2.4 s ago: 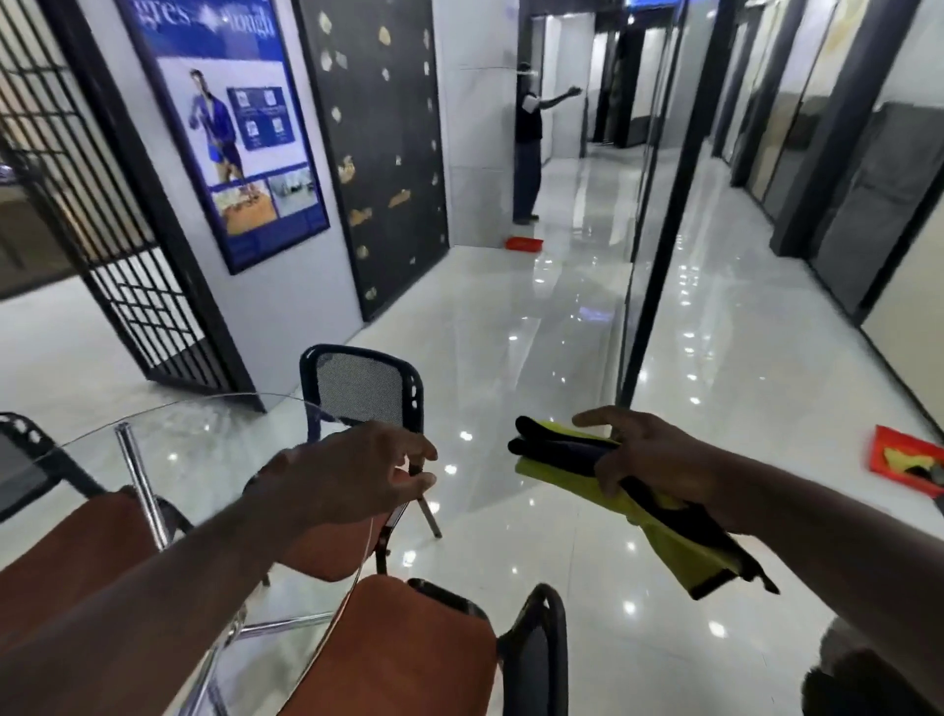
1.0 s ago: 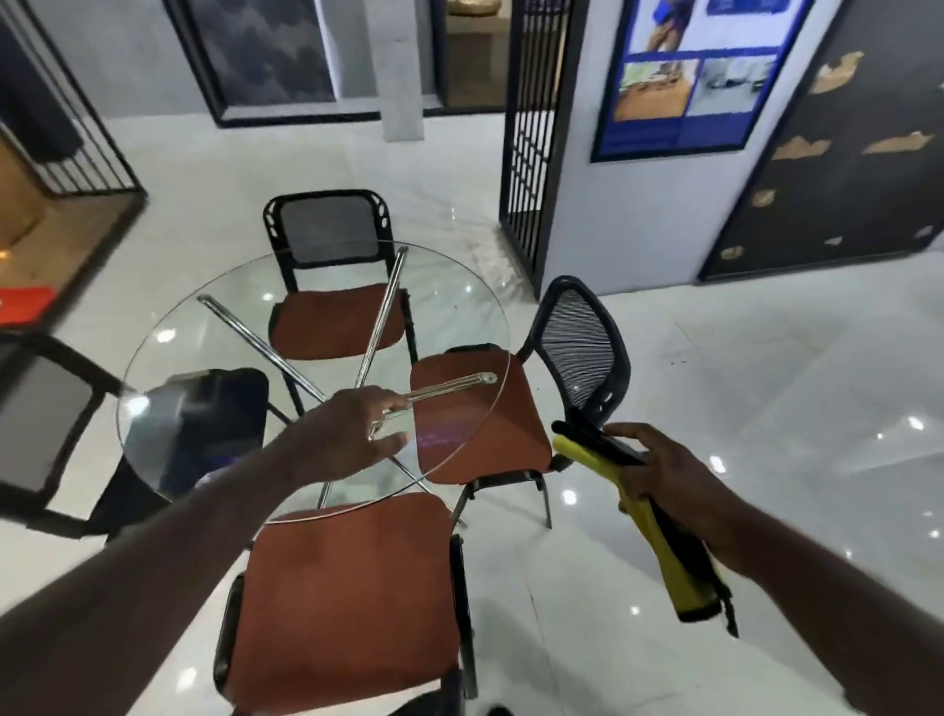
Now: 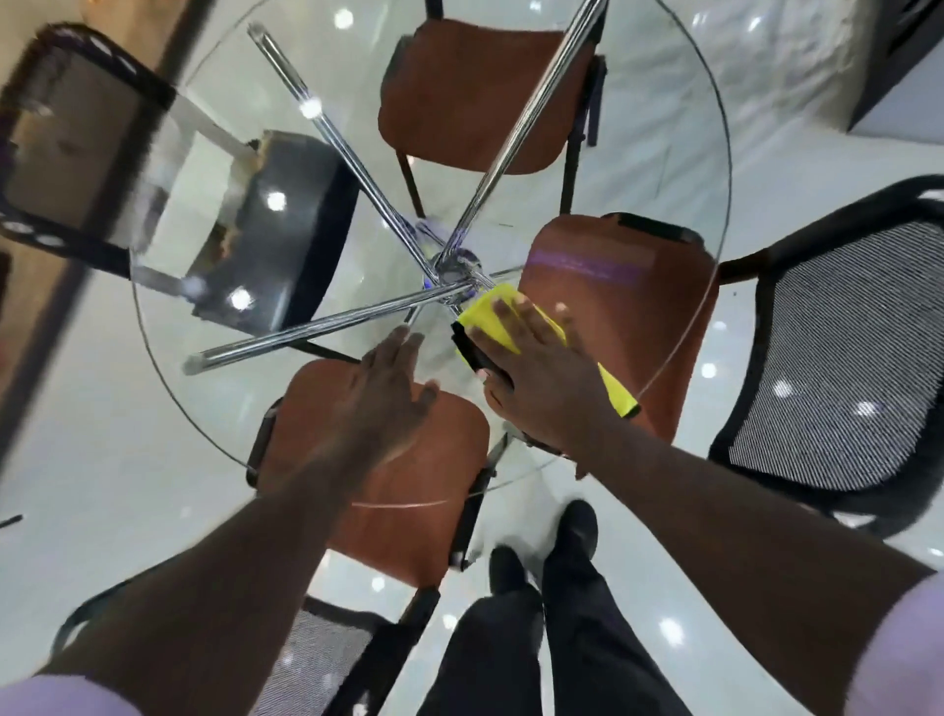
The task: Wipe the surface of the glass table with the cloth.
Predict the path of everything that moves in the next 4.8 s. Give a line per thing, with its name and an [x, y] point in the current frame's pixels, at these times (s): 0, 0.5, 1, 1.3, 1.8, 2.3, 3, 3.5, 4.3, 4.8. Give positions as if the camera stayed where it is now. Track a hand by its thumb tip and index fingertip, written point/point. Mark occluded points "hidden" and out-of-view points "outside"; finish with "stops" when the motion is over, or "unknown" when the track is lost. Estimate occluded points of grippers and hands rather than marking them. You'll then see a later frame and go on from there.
yellow and black cloth: [538, 354] [570, 161] [540, 137] [536, 250] [590, 294] [684, 238] [693, 45] [657, 29] [688, 92] [670, 318]
left hand: [434, 374]/[415, 327] [438, 331]/[415, 290] [439, 332]/[415, 289] [439, 330]/[416, 288] [450, 336]/[426, 290] [505, 212]/[479, 171] [514, 214]/[483, 168] stops
right hand: [491, 374]/[479, 333] [525, 144]/[537, 105] [497, 141]/[493, 103] [520, 272]/[489, 243] [563, 285]/[564, 238] [645, 213]/[693, 175] [646, 38]/outside [618, 20]/outside [664, 27]/[697, 49] [692, 260]/[709, 281]

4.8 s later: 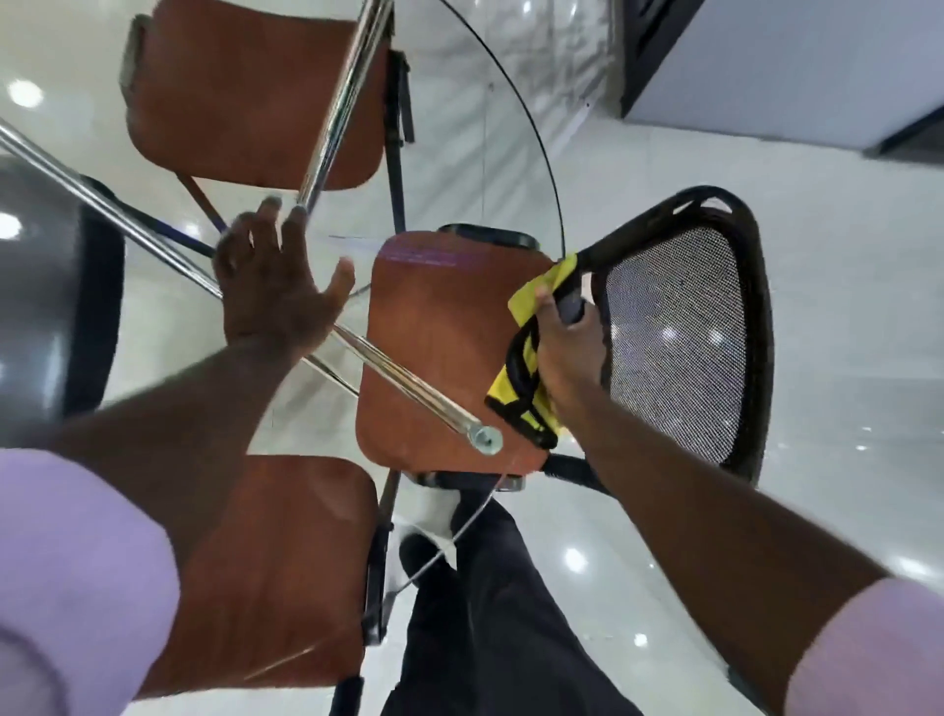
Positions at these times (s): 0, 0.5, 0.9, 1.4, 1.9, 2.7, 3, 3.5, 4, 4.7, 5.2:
yellow and black cloth: [534, 351] [489, 405] [432, 334] [292, 151] [170, 148] outside outside outside [266, 557] [404, 392] [117, 278]
left hand: [342, 269]/[294, 217] [314, 436]/[283, 367] [288, 430]/[231, 361] [201, 399]/[106, 377] [174, 394]/[70, 389] outside outside outside [123, 625]/[65, 615] [293, 575]/[203, 491] [55, 421]/outside
right hand: [543, 293]/[560, 306] [438, 415]/[455, 353] [379, 345]/[378, 286] [231, 189]/[215, 136] [115, 167]/[88, 107] outside outside outside [302, 581]/[234, 608] [418, 427]/[363, 429] [102, 282]/[46, 257]

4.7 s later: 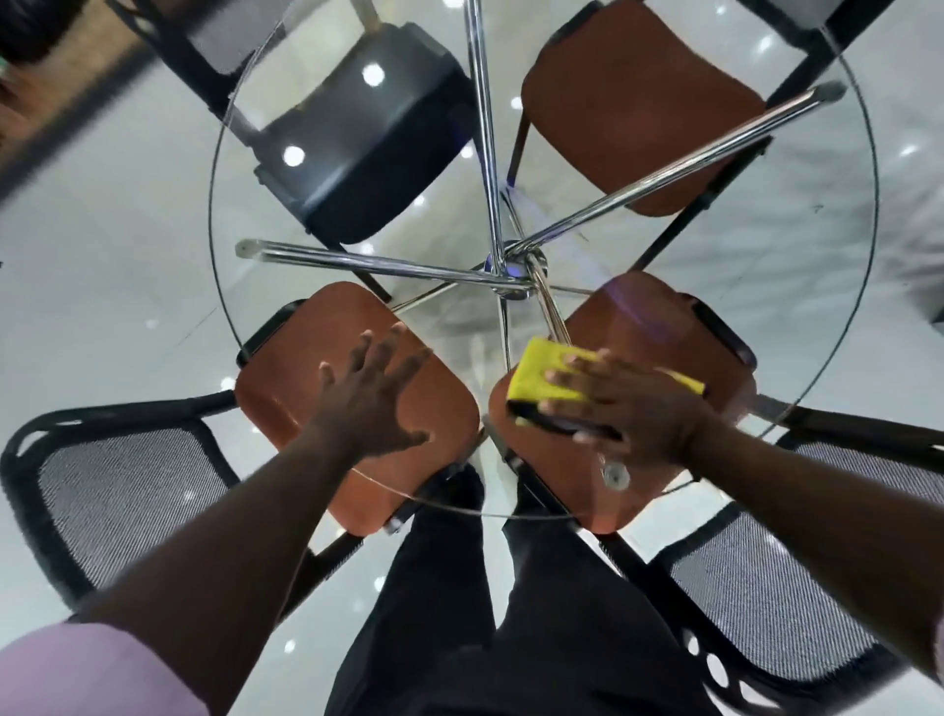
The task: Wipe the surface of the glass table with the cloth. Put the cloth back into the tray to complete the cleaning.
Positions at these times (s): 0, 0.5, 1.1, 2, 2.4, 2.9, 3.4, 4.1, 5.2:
yellow and black cloth: [590, 394] [482, 183] [374, 40] [761, 278] [564, 446] [515, 548] outside outside outside
left hand: [429, 441]/[425, 347] [388, 240]/[367, 145] [383, 210]/[373, 107] [477, 314]/[479, 235] [422, 458]/[419, 379] [382, 516]/[394, 448] [191, 622]/[228, 499] outside outside
right hand: [576, 425]/[543, 394] [472, 180]/[458, 144] [361, 47]/[348, 18] [736, 257]/[774, 226] [526, 461]/[518, 418] [498, 547]/[509, 484] outside/[565, 646] outside outside

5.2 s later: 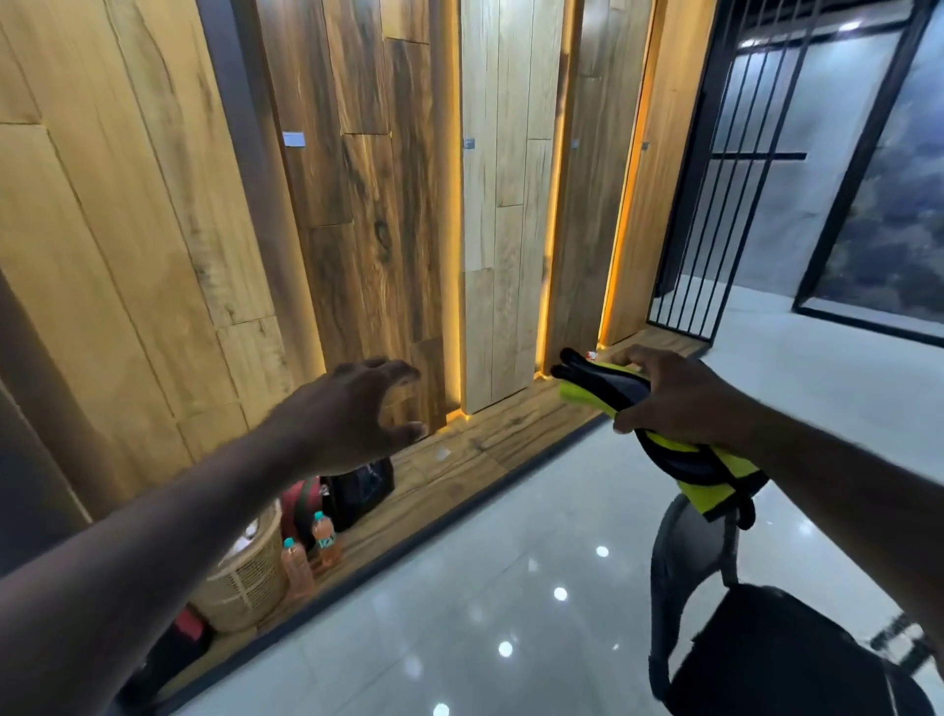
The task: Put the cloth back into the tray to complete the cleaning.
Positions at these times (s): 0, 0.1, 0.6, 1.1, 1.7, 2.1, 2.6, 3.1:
yellow and black cloth: [664, 438] [647, 407] [686, 314] [752, 292] [735, 292] [711, 311] [647, 313] [619, 327]
left hand: [424, 432]/[419, 372] [435, 388]/[431, 341] [552, 272]/[557, 251] [631, 260]/[636, 246] [644, 263]/[645, 258] [641, 292]/[635, 292] [623, 302]/[613, 307] [622, 313]/[613, 319]
right hand: [610, 431]/[612, 362] [601, 397]/[601, 343] [663, 308]/[669, 278] [727, 274]/[747, 263] [717, 284]/[731, 283] [698, 303]/[702, 315] [638, 308]/[640, 315] [615, 323]/[615, 327]

